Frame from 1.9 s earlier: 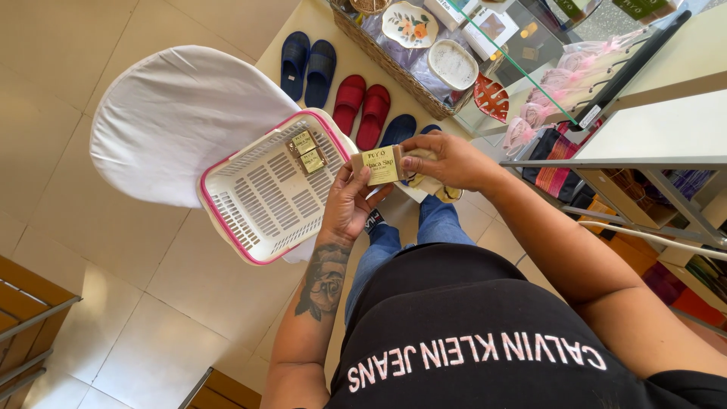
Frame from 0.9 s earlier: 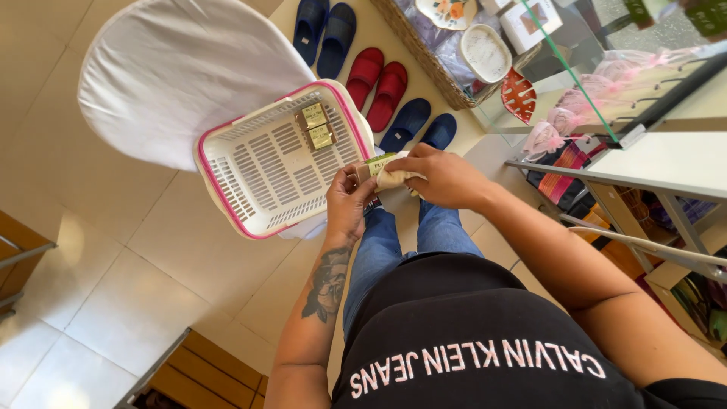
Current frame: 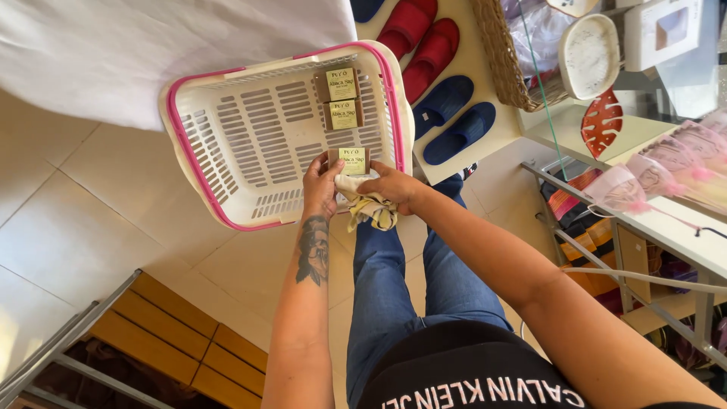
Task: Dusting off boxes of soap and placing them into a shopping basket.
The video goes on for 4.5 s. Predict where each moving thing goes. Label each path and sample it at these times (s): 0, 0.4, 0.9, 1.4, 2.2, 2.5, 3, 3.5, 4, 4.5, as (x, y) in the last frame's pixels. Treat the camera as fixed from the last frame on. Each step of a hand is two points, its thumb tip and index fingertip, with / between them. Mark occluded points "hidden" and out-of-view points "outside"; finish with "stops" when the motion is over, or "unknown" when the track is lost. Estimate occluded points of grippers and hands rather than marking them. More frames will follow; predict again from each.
white and yellow cloth: (368, 202) (351, 186) (345, 185) (369, 208) (716, 329) outside outside outside (724, 328) outside
brown soap box with green label: (350, 161) (339, 140) (338, 143) (357, 172) stops
brown soap box with green label: hidden hidden hidden hidden outside outside outside outside outside (705, 274)
left hand: (343, 159)/(329, 150) (328, 148)/(318, 140) (316, 145)/(314, 139) (334, 177)/(339, 171) outside outside outside outside (689, 228)/(707, 191) (703, 264)/outside
right hand: (362, 185)/(375, 161) (348, 168)/(366, 146) (344, 167)/(365, 145) (368, 198)/(361, 184) (720, 330)/outside outside outside outside outside outside

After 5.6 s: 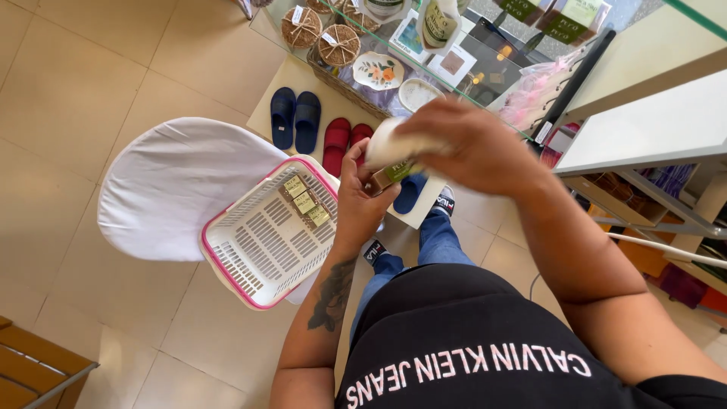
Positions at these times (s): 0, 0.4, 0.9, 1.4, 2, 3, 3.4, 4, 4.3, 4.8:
white and yellow cloth: (398, 143) (406, 159) (422, 178) (417, 222) (388, 196) (416, 152) (413, 165) (398, 160) (401, 161) (410, 147)
brown soap box with green label: (389, 175) (381, 181) (374, 167) (363, 193) (359, 215) (374, 178) (366, 176) (389, 196) (393, 202) (380, 189)
left hand: (401, 187)/(365, 140) (401, 190)/(363, 142) (368, 178)/(357, 151) (333, 165)/(373, 157) (358, 180)/(376, 150) (367, 185)/(361, 175) (363, 185)/(353, 170) (392, 208)/(332, 162) (393, 214)/(337, 163) (368, 197)/(362, 179)
right hand: (416, 157)/(399, 134) (425, 170)/(404, 152) (436, 190)/(416, 180) (424, 229)/(402, 215) (404, 208)/(381, 186) (427, 168)/(409, 140) (427, 180)/(408, 155) (418, 176)/(397, 156) (419, 175)/(399, 157) (422, 163)/(407, 135)

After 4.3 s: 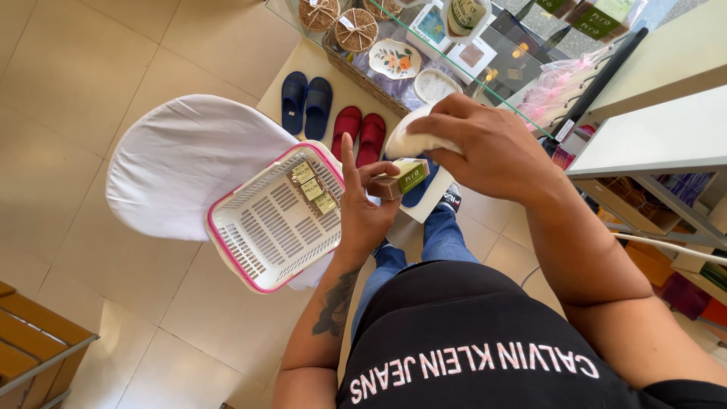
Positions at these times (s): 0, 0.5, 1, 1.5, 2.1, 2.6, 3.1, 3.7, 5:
white and yellow cloth: (413, 136) (424, 122) (419, 147) (420, 151) (396, 199) (370, 224) (337, 231) (327, 228) (323, 222)
brown soap box with green label: (400, 180) (386, 165) (375, 165) (379, 184) (337, 203) (308, 214) (294, 204) (290, 197) (288, 196)
left hand: (398, 192)/(344, 135) (373, 174)/(368, 155) (364, 170)/(364, 164) (375, 186)/(369, 170) (345, 206)/(335, 202) (316, 220)/(307, 223) (303, 215)/(297, 221) (304, 213)/(299, 219) (298, 220)/(300, 223)
right hand: (431, 153)/(411, 132) (435, 140)/(424, 108) (429, 162)/(409, 135) (415, 149)/(399, 116) (376, 194)/(370, 181) (353, 212)/(348, 205) (321, 219)/(327, 207) (314, 215)/(324, 202) (314, 212)/(314, 211)

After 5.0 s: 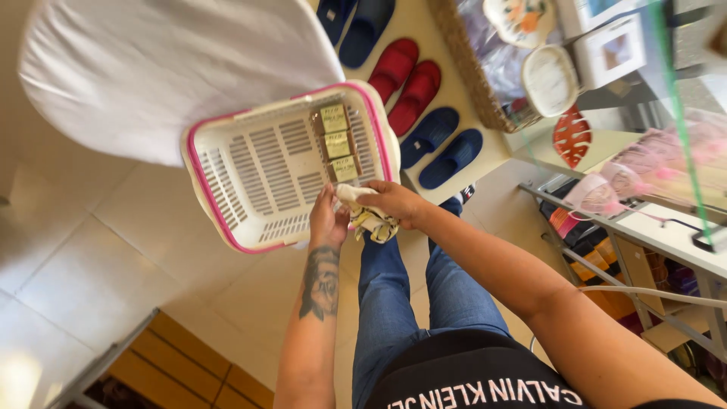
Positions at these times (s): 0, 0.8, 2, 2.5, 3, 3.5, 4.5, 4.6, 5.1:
white and yellow cloth: (368, 212) (633, 286) outside outside outside outside outside outside outside
brown soap box with green label: hidden outside outside outside outside outside outside outside (712, 179)
left hand: (327, 182)/(324, 181) (598, 222)/(609, 216) outside outside outside/(721, 53) outside outside/(696, 74) (693, 92)/(671, 79) (672, 173)/(649, 158)
right hand: (363, 197)/(360, 190) (632, 287)/(634, 248) outside outside outside outside outside outside outside

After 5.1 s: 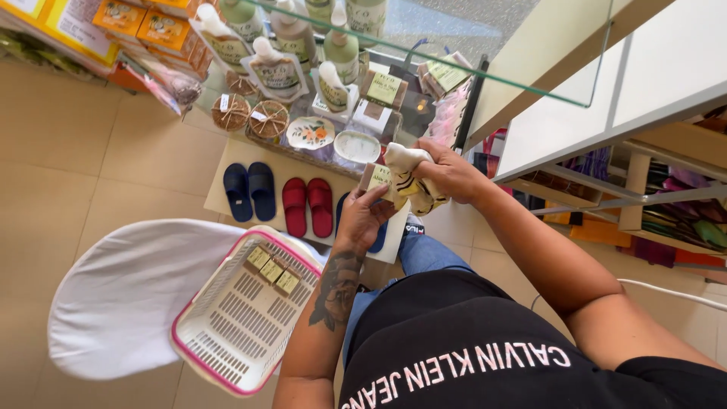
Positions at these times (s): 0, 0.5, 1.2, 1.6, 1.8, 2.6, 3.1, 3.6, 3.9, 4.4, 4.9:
white and yellow cloth: (411, 175) (369, 212) (379, 203) (408, 175) (399, 181) (377, 200) (387, 204) (363, 231) (353, 248) (357, 224) (374, 196)
brown soap box with green label: (381, 182) (367, 225) (367, 232) (323, 234) (319, 232) (363, 252) (348, 247) (320, 236) (324, 228) (328, 235) (332, 236)
left hand: (385, 186)/(377, 185) (376, 212)/(362, 197) (370, 242)/(350, 213) (321, 234)/(309, 224) (317, 233)/(307, 222) (372, 259)/(359, 229) (361, 253)/(345, 232) (314, 231)/(309, 230) (319, 232)/(314, 229) (322, 233)/(317, 228) (325, 240)/(316, 229)
right hand: (416, 170)/(407, 158) (380, 220)/(362, 193) (390, 206)/(356, 195) (408, 182)/(394, 160) (390, 185)/(381, 155) (385, 205)/(357, 192) (395, 207)/(365, 202) (369, 238)/(351, 223) (361, 257)/(347, 236) (365, 235)/(348, 210) (377, 203)/(351, 184)

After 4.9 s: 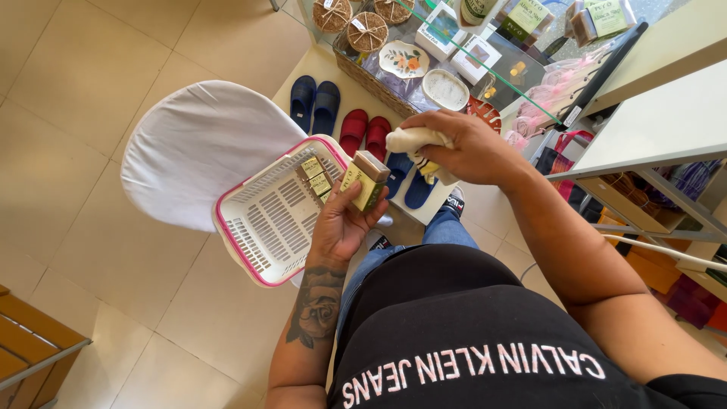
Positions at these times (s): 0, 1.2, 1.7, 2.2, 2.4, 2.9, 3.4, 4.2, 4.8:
white and yellow cloth: (420, 145) (419, 166) (412, 164) (386, 197) (417, 172) (408, 204) (385, 245) (338, 235) (329, 235)
brown soap box with green label: (365, 181) (360, 194) (365, 193) (372, 209) (371, 204) (355, 216) (343, 239) (314, 223) (309, 219)
left hand: (356, 185)/(348, 172) (356, 200)/(346, 178) (377, 206)/(353, 185) (391, 216)/(377, 193) (386, 221)/(368, 194) (357, 219)/(342, 207) (346, 240)/(332, 237) (310, 232)/(300, 235) (308, 230)/(297, 226)
right hand: (421, 153)/(400, 128) (418, 172)/(407, 152) (416, 173)/(396, 150) (398, 199)/(373, 183) (426, 173)/(407, 156) (412, 210)/(384, 186) (379, 248)/(353, 223) (329, 230)/(329, 211) (320, 226)/(328, 209)

